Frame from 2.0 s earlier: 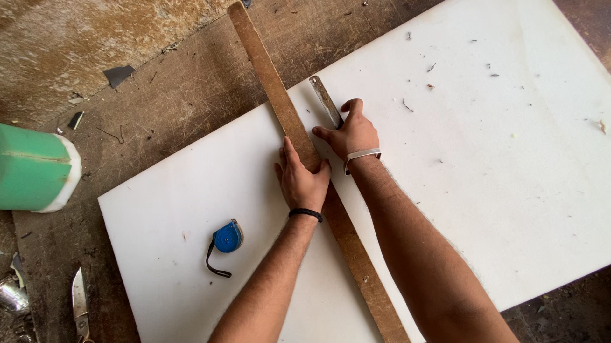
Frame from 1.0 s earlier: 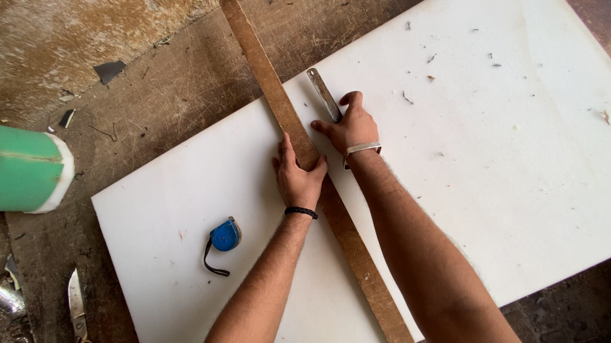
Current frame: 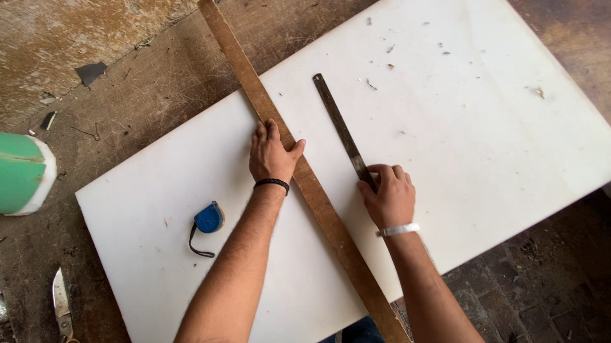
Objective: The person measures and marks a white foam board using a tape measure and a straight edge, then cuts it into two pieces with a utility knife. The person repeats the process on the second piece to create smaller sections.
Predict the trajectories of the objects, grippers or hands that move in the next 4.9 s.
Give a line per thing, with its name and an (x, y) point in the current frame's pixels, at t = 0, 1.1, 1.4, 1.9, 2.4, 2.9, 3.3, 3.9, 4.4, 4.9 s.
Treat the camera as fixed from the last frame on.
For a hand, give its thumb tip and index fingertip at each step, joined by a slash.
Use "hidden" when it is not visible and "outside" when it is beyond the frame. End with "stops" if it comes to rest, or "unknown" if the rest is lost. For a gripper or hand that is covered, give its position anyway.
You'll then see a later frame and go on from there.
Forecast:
thin steel ruler blade: (347, 138) (382, 190) (394, 200) (390, 227) (391, 231) (396, 214) (314, 141) (287, 110) (343, 207) (436, 340)
left hand: (305, 140)/(267, 118) (346, 223)/(309, 156) (344, 223)/(305, 156) (343, 221)/(305, 156) (343, 221)/(305, 158) (341, 226)/(304, 160) (339, 243)/(306, 170) (342, 239)/(310, 173) (337, 228)/(306, 161) (344, 216)/(311, 155)
right hand: (361, 185)/(373, 170) (391, 238)/(395, 228) (411, 248)/(409, 244) (407, 279)/(405, 275) (404, 280)/(403, 274) (413, 275)/(417, 262) (326, 166)/(324, 140) (298, 127)/(288, 104) (357, 227)/(345, 205) outside

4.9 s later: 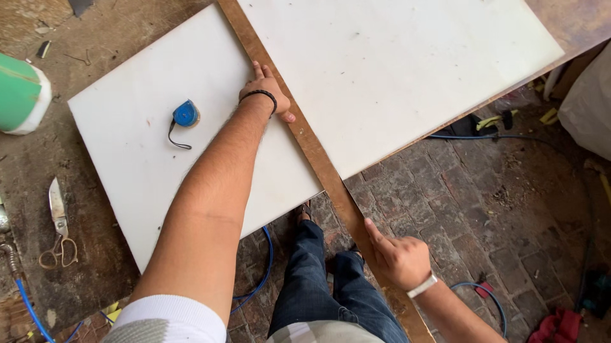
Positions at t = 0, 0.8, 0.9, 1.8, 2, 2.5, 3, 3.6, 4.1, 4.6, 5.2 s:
long wooden straight edge: (295, 119) (295, 119) (295, 119) (295, 119) (295, 119) (295, 119) (295, 119) (298, 105) (369, 71) outside (558, 0)
thin steel ruler blade: (364, 217) (277, 79) (258, 49) (294, 110) (337, 174) (377, 244) (371, 189) (334, 147) (413, 120) (601, 72) (554, 62)
blue tape measure: (185, 114) (185, 114) (185, 114) (185, 114) (185, 114) (185, 114) (185, 114) (163, 127) hidden hidden hidden
large white foam board: (305, 95) (305, 95) (305, 95) (305, 95) (305, 95) (305, 95) (305, 95) (305, 95) (305, 95) (282, 97) (288, 103)
left hand: (291, 118)/(262, 62) (289, 136)/(261, 74) (287, 137)/(260, 75) (290, 127)/(264, 72) (293, 123)/(263, 64) (291, 116)/(276, 86) (286, 169)/(278, 148) (184, 129)/(168, 109) (106, 173)/(86, 181) (324, 130)/(296, 107) (331, 194)/(296, 171)
right hand: (374, 242)/(367, 217) (289, 101)/(281, 77) (268, 71)/(261, 47) (304, 137)/(297, 107) (341, 195)/(339, 171) (387, 284)/(384, 249) (386, 240)/(388, 234) (353, 181)/(346, 186) (424, 159)/(417, 162) outside (563, 89)/(567, 92)

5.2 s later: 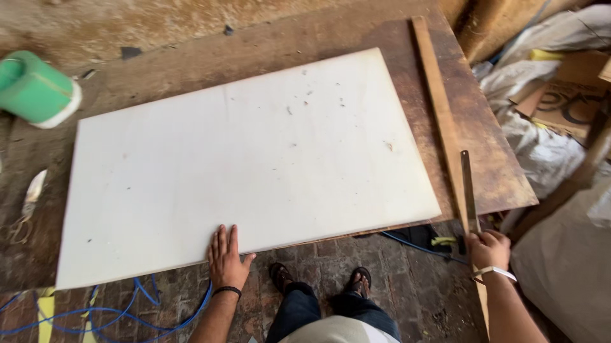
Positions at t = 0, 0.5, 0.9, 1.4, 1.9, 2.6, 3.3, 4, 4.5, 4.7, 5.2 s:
long wooden straight edge: (453, 162) (437, 128) stops
thin steel ruler blade: (470, 205) (331, 212) (372, 109) (227, 25) (265, 40) (199, 128) (184, 142) (241, 142) (463, 98) (459, 98) (450, 95)
blue tape measure: hidden hidden hidden hidden (35, 153) (35, 153) (62, 154) (149, 131) (151, 125) (149, 131) (153, 144)
large white foam board: (248, 167) (247, 166) (209, 150) (101, 103) (233, 142) (236, 122) stops
left hand: (255, 251)/(232, 222) (215, 239)/(213, 222) (203, 212)/(158, 179) (101, 52)/(70, 12) (223, 115)/(222, 101) (163, 176)/(148, 162) (120, 170)/(107, 168) (216, 152)/(225, 146) (188, 161)/(187, 160) (182, 170)/(181, 173) (185, 170)/(184, 169)
right hand: (473, 229)/(478, 233) (345, 257)/(341, 256) (302, 167)/(302, 173) (211, 39)/(202, 47) (266, 100)/(265, 98) (215, 154)/(211, 148) (169, 164)/(174, 168) (224, 165)/(230, 165) (432, 118)/(442, 121) (439, 121)/(447, 124) (427, 125)/(426, 128)

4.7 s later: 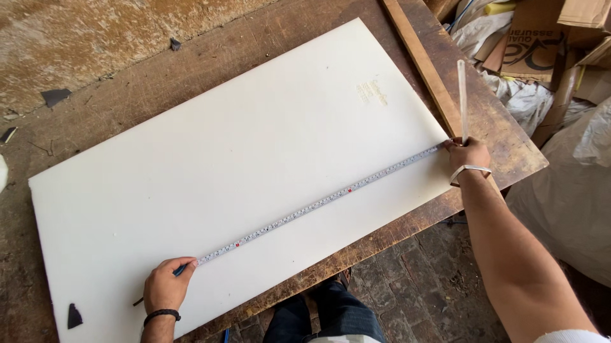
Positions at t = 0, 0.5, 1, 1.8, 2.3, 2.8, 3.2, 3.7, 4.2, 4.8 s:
thin steel ruler blade: (464, 119) (466, 125) (317, 255) (313, 282) (318, 280) (316, 281) (316, 282) (314, 283) stops
blue tape measure: (180, 270) (181, 275) (178, 294) (172, 292) (184, 291) (171, 291) (187, 285) (187, 286) stops
left hand: (195, 263)/(193, 265) (198, 262)/(196, 261) (218, 255)/(217, 255) (221, 254)/(219, 252) (226, 255)/(229, 256) (215, 254)/(217, 253) (226, 252)/(227, 252) stops
right hand: (448, 143)/(455, 144) (450, 159)/(445, 158) (315, 259)/(313, 262) (305, 279)/(306, 254) (308, 278)/(311, 257) (309, 279)/(311, 258) (307, 280)/(309, 259) (304, 282)/(306, 258) (299, 278)/(298, 256) (302, 274)/(301, 252)

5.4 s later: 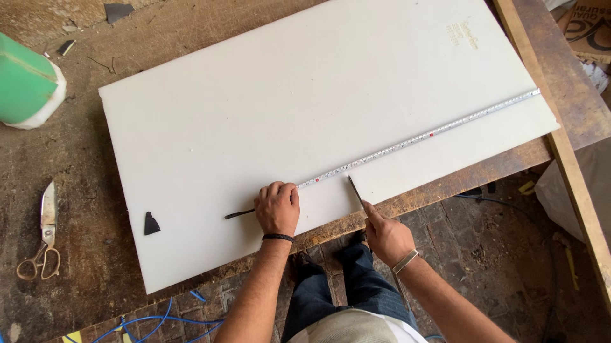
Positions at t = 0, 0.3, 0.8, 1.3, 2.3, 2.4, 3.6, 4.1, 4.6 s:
thin steel ruler blade: (374, 224) (375, 227) (377, 230) (398, 204) (323, 136) (323, 135) (322, 127) (329, 124) (330, 125)
blue tape measure: (286, 193) (286, 194) (287, 194) (287, 177) (241, 61) (241, 64) (248, 92) stops
left hand: (293, 190)/(291, 190) (293, 190)/(292, 190) (293, 190)/(292, 191) (293, 174)/(292, 175) (249, 69)/(251, 72) (248, 70)/(250, 74) (256, 91)/(255, 93) stops
right hand: (364, 213)/(361, 194) (367, 217)/(363, 200) (367, 218)/(362, 202) (389, 200)/(385, 181) (311, 124)/(307, 112) (310, 122)/(308, 111) (310, 111)/(308, 97) (318, 109)/(317, 95) (319, 106)/(315, 93)

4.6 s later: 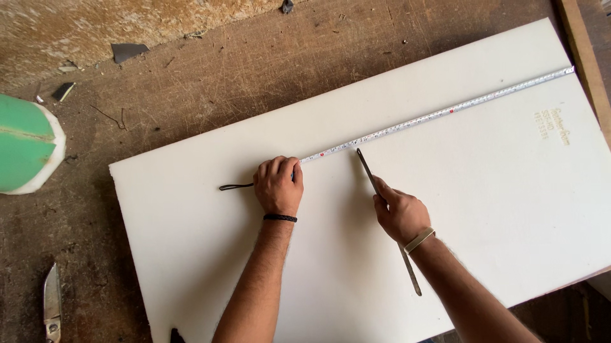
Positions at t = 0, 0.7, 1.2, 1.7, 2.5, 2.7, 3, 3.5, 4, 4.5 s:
long wooden straight edge: (590, 76) (590, 76) (590, 76) (590, 76) outside outside (551, 265) (385, 208) (392, 223) (392, 226)
thin steel ruler blade: (389, 219) (383, 209) (398, 239) (567, 233) outside (598, 249) (507, 281) (411, 301) (425, 323) (426, 337)
blue tape measure: (289, 172) (291, 170) (289, 167) (399, 207) (427, 295) (378, 287) (289, 259) (270, 251) stops
left hand: (295, 162)/(293, 161) (294, 160)/(292, 160) (289, 155)/(288, 155) (396, 198)/(395, 197) (425, 272)/(416, 271) (378, 268)/(360, 258) (294, 242)/(278, 234) (372, 208)/(348, 173) (382, 209)/(351, 170) (375, 204)/(346, 167)
right hand: (375, 192)/(369, 173) (376, 190)/(368, 172) (384, 210)/(377, 189) (549, 225)/(553, 216) (587, 247)/outside (571, 261)/(595, 264) (483, 293)/(499, 285) (384, 298)/(403, 286) (391, 314)/(414, 281) (400, 330)/(418, 304)

